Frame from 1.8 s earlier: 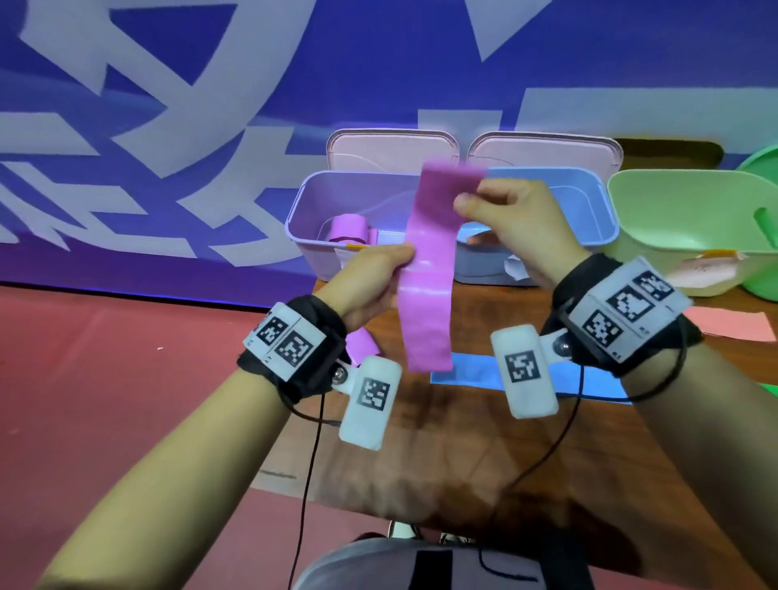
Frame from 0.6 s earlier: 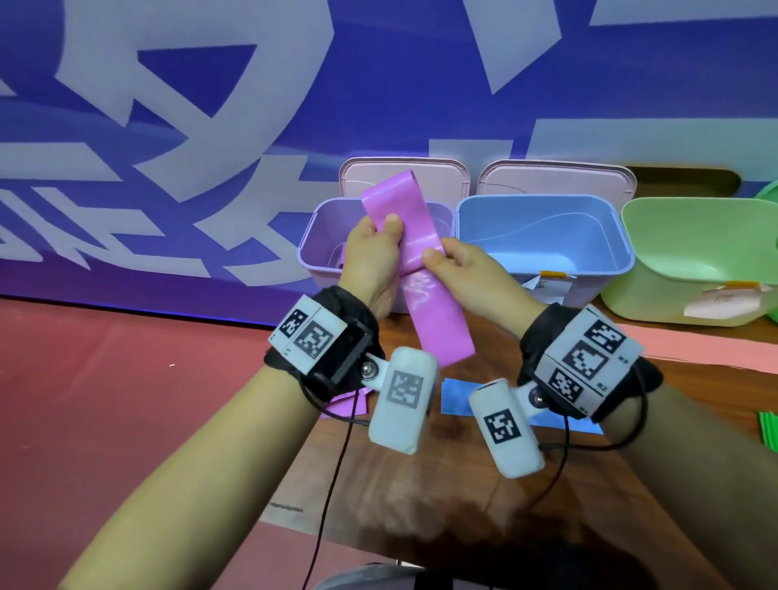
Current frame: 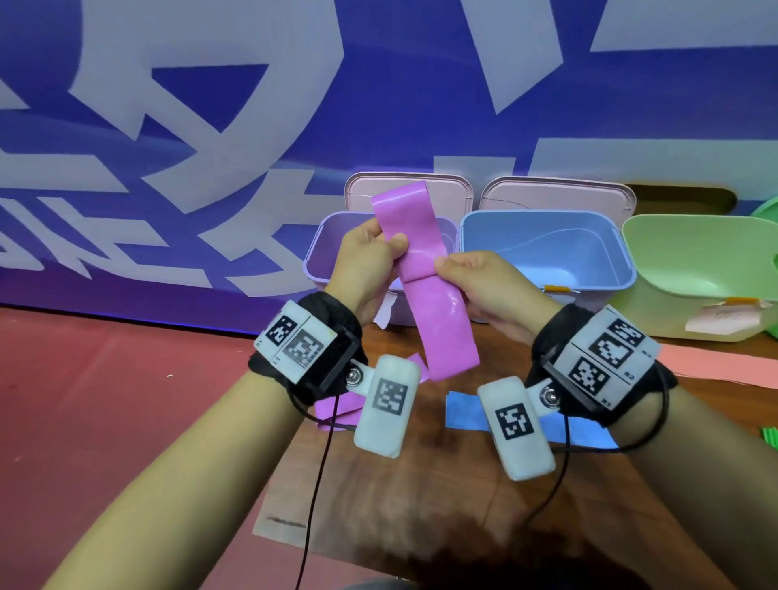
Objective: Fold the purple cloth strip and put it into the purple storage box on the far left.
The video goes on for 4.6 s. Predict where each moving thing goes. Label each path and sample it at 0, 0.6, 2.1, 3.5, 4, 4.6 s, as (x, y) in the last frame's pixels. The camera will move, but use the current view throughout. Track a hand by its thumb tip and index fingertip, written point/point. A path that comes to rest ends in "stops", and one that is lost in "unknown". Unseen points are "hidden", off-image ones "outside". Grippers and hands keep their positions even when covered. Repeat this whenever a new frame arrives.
purple cloth strip: (425, 275) (441, 255) (415, 203) (482, 199) (505, 208) (453, 214)
left hand: (402, 241)/(419, 226) (420, 231)/(428, 204) (399, 200)/(393, 213) (466, 167)/(468, 159) (496, 207)/(502, 170) (428, 210)/(434, 185)
right hand: (430, 259)/(422, 283) (440, 256)/(422, 261) (431, 189)/(413, 173) (514, 176)/(507, 171) (548, 182)/(529, 165) (479, 180)/(472, 182)

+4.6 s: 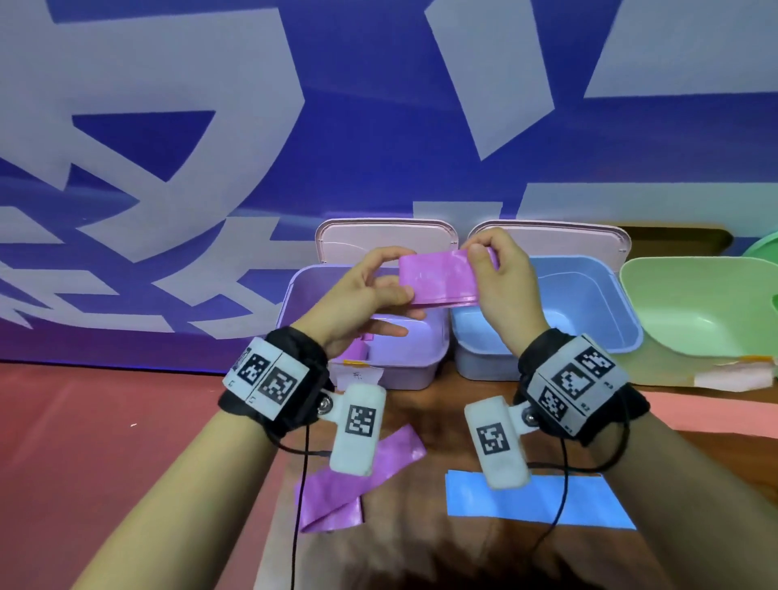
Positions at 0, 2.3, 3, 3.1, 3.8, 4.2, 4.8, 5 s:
purple cloth strip: (440, 279) (387, 323) stops
purple cloth strip: (355, 482) (355, 482) (355, 482) (355, 482) (391, 470) (426, 436) (530, 411) (546, 434)
left hand: (414, 289)/(419, 259) (374, 298)/(372, 305) (327, 394)/(327, 397) (334, 438)/(329, 430) (373, 471)/(368, 458) (393, 429)/(379, 433) (457, 392)/(455, 425) (478, 382)/(482, 422)
right hand: (470, 249)/(464, 256) (406, 307)/(405, 320) (387, 421)/(384, 410) (405, 439)/(396, 418) (421, 451)/(419, 440) (491, 395)/(477, 390) (601, 325)/(585, 307) (614, 322)/(636, 314)

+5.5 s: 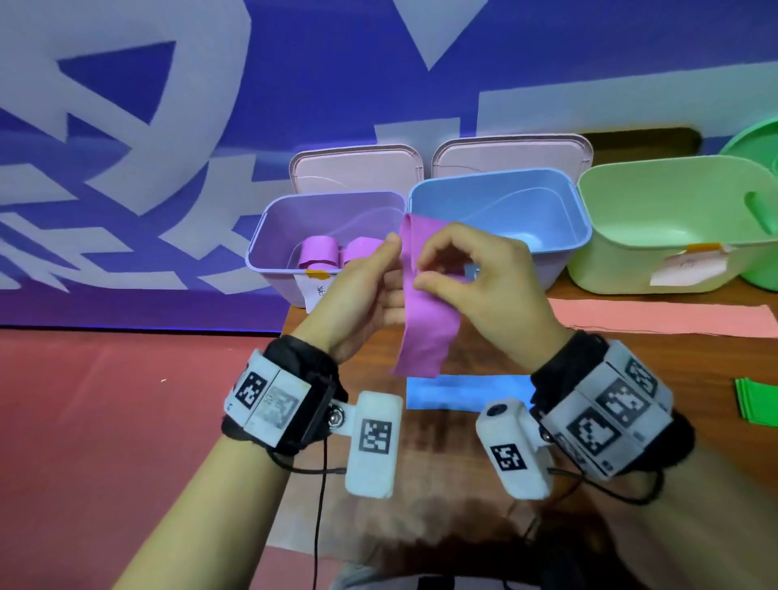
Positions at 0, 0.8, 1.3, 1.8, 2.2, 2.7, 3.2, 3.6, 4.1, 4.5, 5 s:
purple cloth strip: (425, 298) (425, 280) (477, 303) (472, 301) (455, 249) (425, 244) (420, 252) (434, 255) (433, 268) (421, 258) (443, 304)
left hand: (400, 237)/(435, 271) (394, 242)/(415, 246) (434, 258)/(456, 236) (415, 279)/(464, 276) (436, 246)/(438, 237) (410, 239)/(433, 252) (407, 243)/(425, 260) (443, 289)/(443, 261) (435, 307)/(438, 274) (423, 282)/(427, 274) (416, 294)/(423, 258)
right hand: (413, 278)/(420, 267) (443, 274)/(437, 285) (469, 262)/(462, 258) (470, 246)/(455, 247) (470, 204)/(465, 196) (457, 229)/(443, 242) (450, 263)/(450, 248) (442, 259)/(451, 268) (440, 270)/(449, 259) (436, 272)/(443, 270) (464, 251)/(431, 277)

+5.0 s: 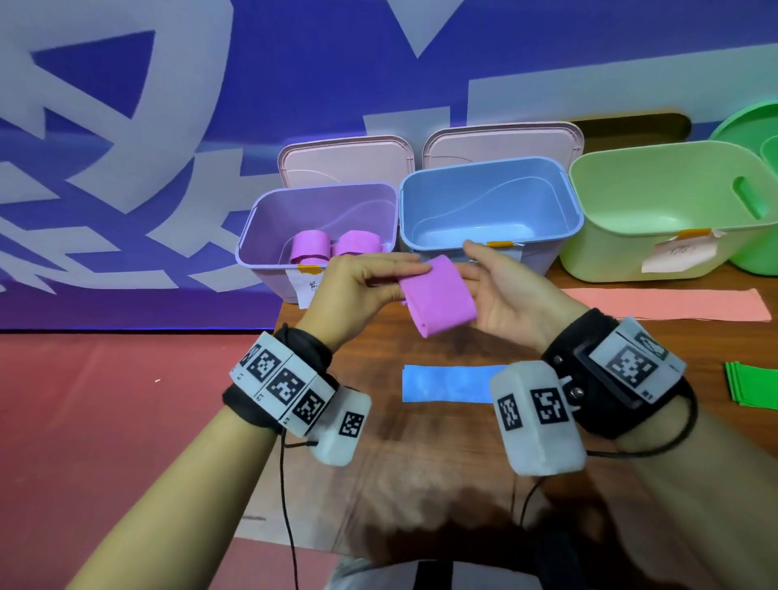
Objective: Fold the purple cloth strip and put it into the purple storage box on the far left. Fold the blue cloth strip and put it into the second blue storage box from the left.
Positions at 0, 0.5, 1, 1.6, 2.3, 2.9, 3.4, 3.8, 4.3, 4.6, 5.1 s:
purple cloth strip: (436, 296) (440, 291) (410, 267) (361, 219) (343, 194) (354, 240) stops
left hand: (409, 286)/(416, 249) (403, 263)/(413, 251) (392, 249)/(384, 244) (335, 189)/(334, 184) (318, 175)/(308, 171) (339, 234)/(330, 233) (343, 275)/(333, 273) (343, 271)/(339, 273) (335, 238)/(334, 246) (328, 218)/(334, 230) (408, 312)/(408, 305)
right hand: (456, 241)/(424, 269) (438, 256)/(429, 254) (410, 249)/(409, 240) (355, 192)/(353, 191) (331, 180)/(328, 162) (371, 227)/(367, 219) (362, 253)/(358, 242) (361, 252)/(370, 269) (365, 238)/(368, 248) (373, 226)/(367, 232) (452, 337)/(448, 334)

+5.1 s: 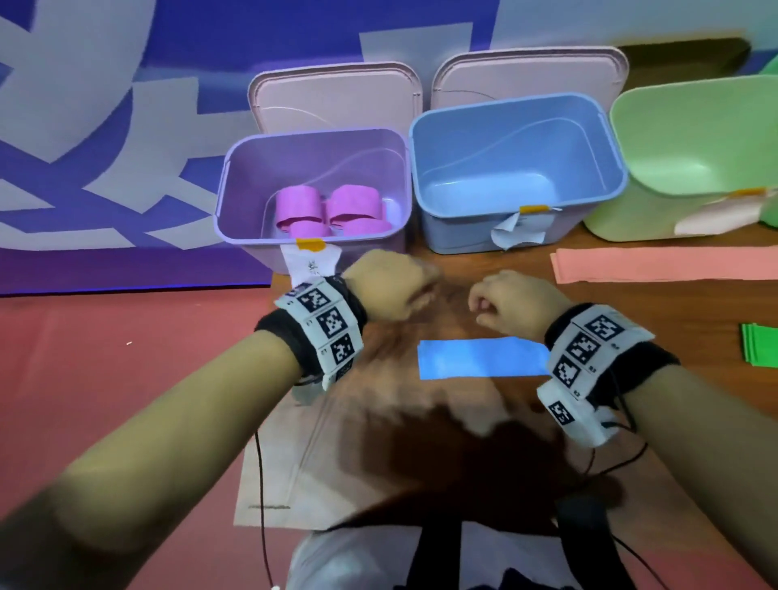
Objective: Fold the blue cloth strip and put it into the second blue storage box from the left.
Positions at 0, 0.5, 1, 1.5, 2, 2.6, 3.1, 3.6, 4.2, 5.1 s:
blue cloth strip: (517, 358) (517, 358) (517, 358) (489, 338) (469, 294) (405, 266) (424, 252) (479, 311) (507, 297) (515, 207)
left hand: (433, 294)/(429, 284) (432, 372)/(422, 333) (433, 336)/(436, 330) (454, 308)/(470, 304) (367, 234)/(379, 227) (410, 139)/(416, 122) (304, 147)/(339, 161) (408, 285)/(429, 281) (459, 148)/(482, 209) (444, 90)/(477, 87)
right hand: (477, 315)/(471, 310) (495, 363)/(476, 335) (483, 347)/(465, 317) (490, 347)/(514, 347) (529, 336)/(573, 340) (421, 274)/(424, 274) (421, 245)/(414, 258) (455, 268)/(492, 270) (512, 257)/(487, 245) (564, 209)/(590, 221)

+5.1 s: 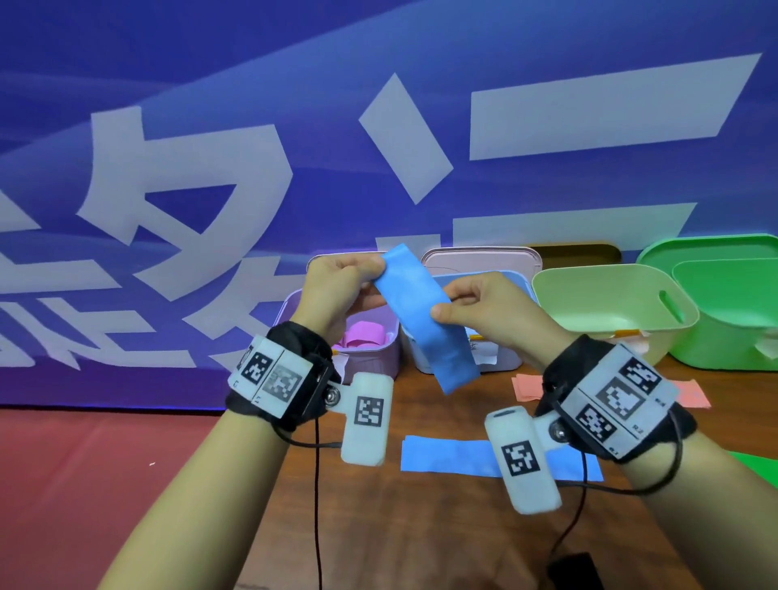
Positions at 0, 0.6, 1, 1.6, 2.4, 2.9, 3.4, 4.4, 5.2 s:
blue cloth strip: (425, 316) (447, 316) (445, 316) (443, 315) (422, 285) (435, 292) (431, 293) (501, 285) (520, 281)
left hand: (381, 266)/(391, 265) (432, 298)/(432, 264) (427, 290)/(431, 268) (418, 262)/(427, 277) (388, 242)/(405, 251) (410, 257)/(410, 244) (419, 283)/(422, 274) (468, 273)/(484, 267) (500, 287)/(509, 273)
right hand: (430, 311)/(432, 313) (439, 271)/(441, 282) (441, 265)/(431, 282) (427, 262)/(459, 289) (426, 286)/(428, 279) (436, 270)/(434, 283) (445, 255)/(443, 289) (510, 256)/(513, 262) (529, 281)/(520, 249)

